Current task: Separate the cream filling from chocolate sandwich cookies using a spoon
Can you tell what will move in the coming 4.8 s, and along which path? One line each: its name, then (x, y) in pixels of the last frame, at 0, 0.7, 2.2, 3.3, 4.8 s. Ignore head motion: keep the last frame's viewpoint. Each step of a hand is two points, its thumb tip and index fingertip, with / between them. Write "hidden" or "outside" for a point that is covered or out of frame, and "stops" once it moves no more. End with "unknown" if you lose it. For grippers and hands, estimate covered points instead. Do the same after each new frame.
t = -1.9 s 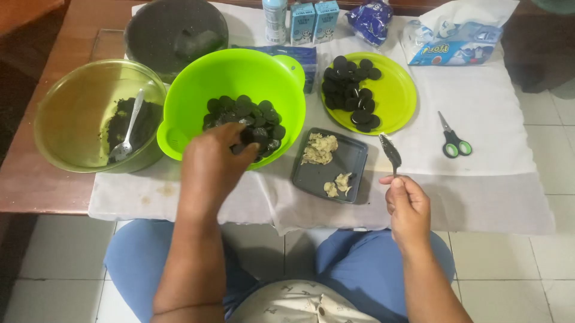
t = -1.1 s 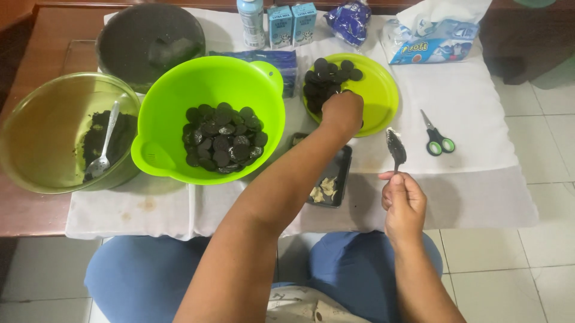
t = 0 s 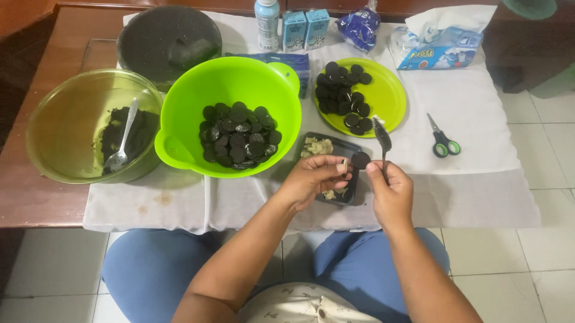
metal spoon: (385, 148) (373, 153) (357, 166) (370, 160) (402, 153)
chocolate sandwich cookie: (359, 161) (259, 144) (343, 160) (334, 177) hidden
chocolate sandwich cookie: (365, 124) (365, 124) (365, 124) (365, 124) (370, 141)
left hand: (344, 168)/(346, 161) (270, 151)/(259, 132) (346, 173)/(339, 149) (336, 195)/(336, 152) (372, 142)/(370, 139)
right hand: (370, 166)/(367, 166) (384, 167)/(362, 168) (367, 183)/(351, 189) (378, 175)/(363, 183) (389, 171)/(384, 165)

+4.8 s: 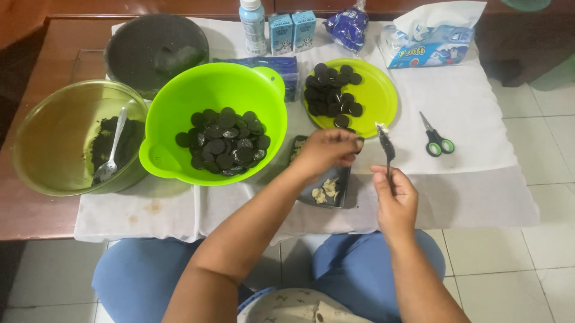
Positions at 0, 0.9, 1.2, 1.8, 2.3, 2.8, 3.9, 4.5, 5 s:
metal spoon: (389, 154) (348, 178) (349, 181) (393, 154) (355, 163) (366, 166) (369, 169) (383, 154) (376, 154)
chocolate sandwich cookie: (358, 144) (336, 172) (335, 174) (360, 167) (341, 182) stops
left hand: (358, 145)/(357, 141) (344, 183)/(336, 172) (345, 188)/(337, 179) (334, 179)/(337, 161) (331, 182)/(334, 149) (330, 195)/(342, 162) (327, 177)/(320, 143) (334, 193)/(330, 159) (345, 191)/(343, 164)
right hand: (377, 173)/(371, 168) (340, 185)/(345, 181) (339, 186)/(344, 182) (372, 171)/(369, 172) (348, 183)/(346, 186) (359, 184)/(356, 187) (354, 185)/(353, 188) (354, 178)/(358, 185) (352, 178)/(351, 185)

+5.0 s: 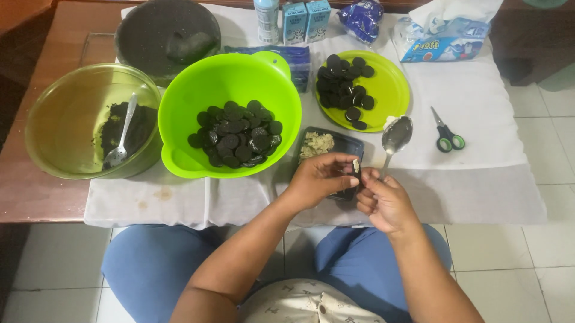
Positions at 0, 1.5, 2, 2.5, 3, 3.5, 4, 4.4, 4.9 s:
metal spoon: (391, 149) (362, 164) (369, 163) (366, 163) (361, 161) (358, 171) (374, 180) (378, 177) (367, 163)
chocolate sandwich cookie: (356, 170) (349, 156) (343, 160) (346, 170) (354, 165) (346, 162) (338, 178) (342, 175) (321, 148)
left hand: (358, 185)/(356, 158) (353, 170)/(347, 148) (347, 173)/(342, 143) (351, 185)/(348, 149) (356, 174)/(353, 160) (348, 169)/(345, 156) (338, 189)/(336, 172) (343, 192)/(341, 171) (319, 156)/(319, 139)
right hand: (365, 172)/(364, 179) (372, 185)/(361, 186) (378, 183)/(366, 182) (376, 180)/(363, 183) (374, 178)/(364, 186) (372, 192)/(364, 197) (392, 199)/(387, 192) (395, 196)/(389, 192) (377, 178)/(367, 176)

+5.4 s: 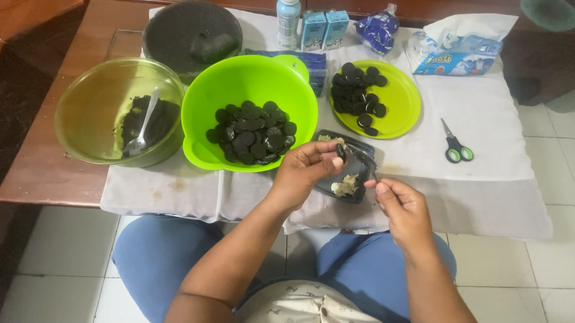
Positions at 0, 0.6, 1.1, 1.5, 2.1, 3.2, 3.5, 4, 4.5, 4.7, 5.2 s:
metal spoon: (371, 165) (401, 145) (424, 126) (436, 125) (433, 125) (369, 163) (375, 162) (407, 142) (392, 145) (372, 151) (371, 150)
chocolate sandwich cookie: (341, 153) (274, 137) hidden hidden hidden hidden hidden hidden hidden hidden hidden
chocolate sandwich cookie: (370, 131) (370, 131) (370, 131) hidden hidden (359, 162) (362, 160) (368, 167) (292, 133) (336, 157) (347, 174)
left hand: (342, 161)/(339, 145) (289, 145)/(272, 109) (317, 173)/(309, 114) (373, 127)/(369, 132) (375, 131)/(378, 128) (365, 171)/(358, 155) (364, 171)/(359, 157) (369, 183)/(369, 159) (294, 146)/(291, 122) (341, 176)/(335, 135) (342, 183)/(351, 145)
right hand: (378, 184)/(369, 181) (407, 163)/(394, 160) (424, 149)/(411, 144) (427, 149)/(417, 144) (424, 149)/(416, 143) (367, 168)/(367, 165) (373, 166)/(370, 168) (380, 160)/(381, 160) (400, 156)/(376, 158) (383, 165)/(365, 172) (381, 165)/(367, 172)

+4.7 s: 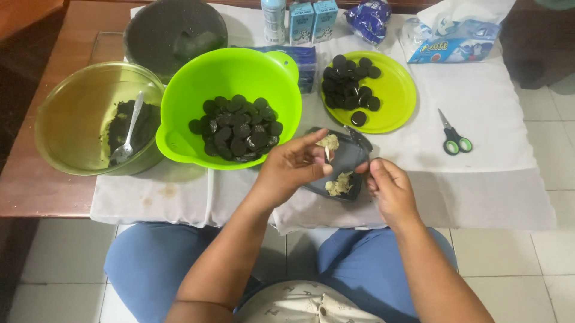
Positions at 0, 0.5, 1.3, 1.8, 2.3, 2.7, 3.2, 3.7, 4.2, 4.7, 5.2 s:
metal spoon: (365, 146) (364, 144) (358, 153) (358, 152) (375, 145) (393, 138) (407, 135) (409, 133) (371, 137) (357, 151) (394, 134)
chocolate sandwich cookie: (327, 154) (339, 171) (344, 146) (342, 145) (275, 129) hidden hidden hidden hidden hidden hidden
chocolate sandwich cookie: (358, 118) (358, 118) (358, 118) (358, 118) (358, 118) (358, 118) (359, 129) (359, 138) (360, 147) (349, 154) (351, 161)
left hand: (331, 173)/(324, 132) (333, 181)/(342, 141) (346, 162)/(340, 139) (346, 160)/(337, 133) (283, 143)/(276, 112) (296, 129)/(289, 101) (362, 114)/(363, 117) (363, 108)/(363, 113) (357, 144)/(354, 139) (347, 156)/(343, 149) (347, 162)/(351, 149)
right hand: (376, 160)/(359, 167) (374, 160)/(360, 167) (369, 170)/(355, 177) (369, 170)/(356, 177) (385, 164)/(372, 170) (403, 159)/(386, 165) (415, 154)/(397, 159) (416, 154)/(397, 159) (360, 162)/(365, 152) (355, 163)/(357, 160) (372, 155)/(371, 155)

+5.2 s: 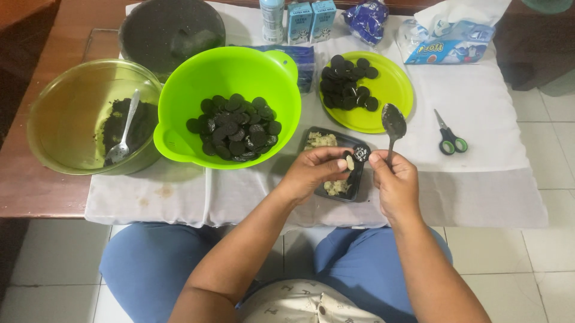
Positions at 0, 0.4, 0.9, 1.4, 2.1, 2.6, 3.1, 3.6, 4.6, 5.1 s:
metal spoon: (393, 135) (399, 137) (382, 141) (356, 161) (356, 161) (357, 160) (361, 157) (357, 161) (409, 150) (407, 147)
chocolate sandwich cookie: (349, 161) (263, 130) (304, 140) (337, 141) (338, 142) (339, 144) (341, 147) (334, 142) hidden hidden
left hand: (346, 163)/(349, 150) (282, 133)/(267, 116) (315, 153)/(308, 125) (343, 156)/(330, 130) (345, 157)/(333, 132) (347, 161)/(336, 135) (351, 162)/(337, 135) (346, 156)/(331, 132) (353, 126)/(353, 112) (347, 98)/(346, 97)
right hand: (371, 156)/(370, 155) (383, 155)/(375, 156) (395, 154)/(371, 163) (369, 181)/(357, 186) (368, 181)/(357, 189) (368, 181)/(356, 188) (371, 176)/(358, 183) (368, 182)/(356, 189) (411, 167)/(393, 172) (410, 164)/(391, 169)

